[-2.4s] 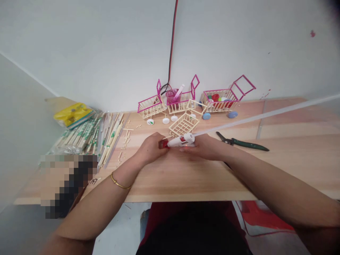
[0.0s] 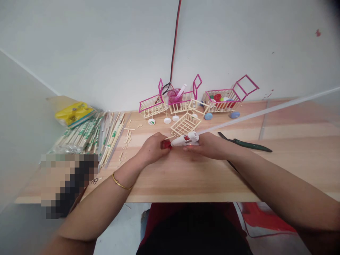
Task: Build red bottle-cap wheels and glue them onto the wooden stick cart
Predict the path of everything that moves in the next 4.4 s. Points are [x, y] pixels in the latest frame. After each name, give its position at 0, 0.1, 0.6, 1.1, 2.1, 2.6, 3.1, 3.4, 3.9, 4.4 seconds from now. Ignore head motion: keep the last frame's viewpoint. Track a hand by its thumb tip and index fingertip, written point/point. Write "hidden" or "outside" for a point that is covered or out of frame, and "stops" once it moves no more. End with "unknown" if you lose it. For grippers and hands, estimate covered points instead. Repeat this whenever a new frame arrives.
white hot glue gun: [185, 140] [185, 139] [185, 139] [184, 140] [185, 140] [185, 139] [188, 137] [187, 138] [188, 138] [193, 135]
short wooden stick: [169, 137] [169, 137] [169, 138] [169, 138] [168, 137] [168, 138] [157, 128] [152, 124] [158, 130] [164, 136]
left hand: [168, 149]/[168, 147] [169, 148]/[168, 147] [169, 148]/[168, 147] [169, 148]/[167, 147] [168, 150]/[169, 146] [169, 150]/[169, 146] [162, 132]/[164, 133] [159, 126]/[163, 129] [166, 134]/[167, 138] [169, 135]/[168, 142]

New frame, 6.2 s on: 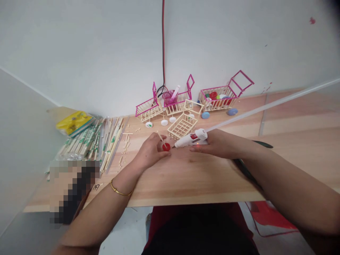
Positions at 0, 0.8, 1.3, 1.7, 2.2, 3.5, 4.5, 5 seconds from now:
white hot glue gun: [192, 138] [194, 135] [193, 136] [193, 136] [193, 136] [184, 141] [181, 142] [180, 141]
left hand: [170, 153]/[167, 139] [164, 152]/[166, 148] [162, 152]/[166, 138] [164, 150]/[165, 137] [170, 143]/[169, 133] [165, 141]/[168, 144] stops
right hand: [191, 149]/[191, 148] [193, 147]/[190, 145] [192, 147]/[190, 145] [192, 147]/[189, 145] [193, 148]/[187, 145] [181, 150]/[181, 147] [179, 150]/[177, 146] [180, 149]/[178, 146]

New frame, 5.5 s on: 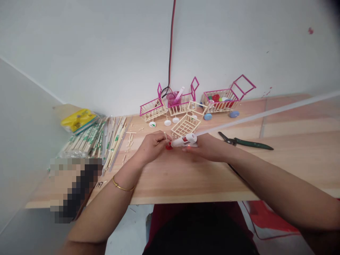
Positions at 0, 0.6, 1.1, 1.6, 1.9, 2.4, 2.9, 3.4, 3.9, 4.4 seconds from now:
white hot glue gun: [184, 141] [191, 136] [195, 135] [189, 141] [186, 143] [201, 130] [222, 121] [258, 93] [305, 73] [323, 63]
red bottle cap: [216, 98] [216, 98] [216, 98] [216, 98] [216, 98] [216, 98] [216, 98] [216, 98] [216, 98] [200, 103]
left hand: [169, 140]/[172, 146] [172, 149]/[170, 133] [169, 151]/[172, 147] [172, 156]/[174, 140] [171, 153]/[174, 140] [168, 156]/[169, 139] [145, 123]/[150, 132] [155, 107]/[154, 115] [218, 86]/[218, 89] [221, 95]/[221, 96]
right hand: [184, 149]/[184, 147] [190, 144]/[187, 142] [193, 145]/[191, 143] [188, 150]/[184, 145] [187, 151]/[185, 148] [199, 144]/[205, 146] [217, 132]/[215, 132] [248, 105]/[244, 109] [293, 83]/[279, 90] [317, 75]/[292, 86]

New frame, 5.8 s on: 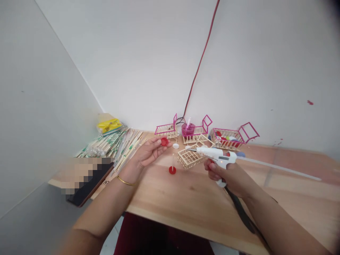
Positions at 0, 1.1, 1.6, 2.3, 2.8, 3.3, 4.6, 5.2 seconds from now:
white hot glue gun: [217, 156] [189, 158] stops
red bottle cap: [165, 142] [164, 150] [164, 151] stops
left hand: [163, 142]/[166, 139] [160, 148]/[167, 145] [160, 150]/[167, 146] stops
right hand: [208, 165]/[210, 168] [180, 164]/[184, 168] [179, 164]/[181, 168] [179, 164]/[184, 167] [179, 164]/[181, 164] [179, 164]/[182, 165] [180, 164]/[185, 166] [180, 164]/[186, 165]

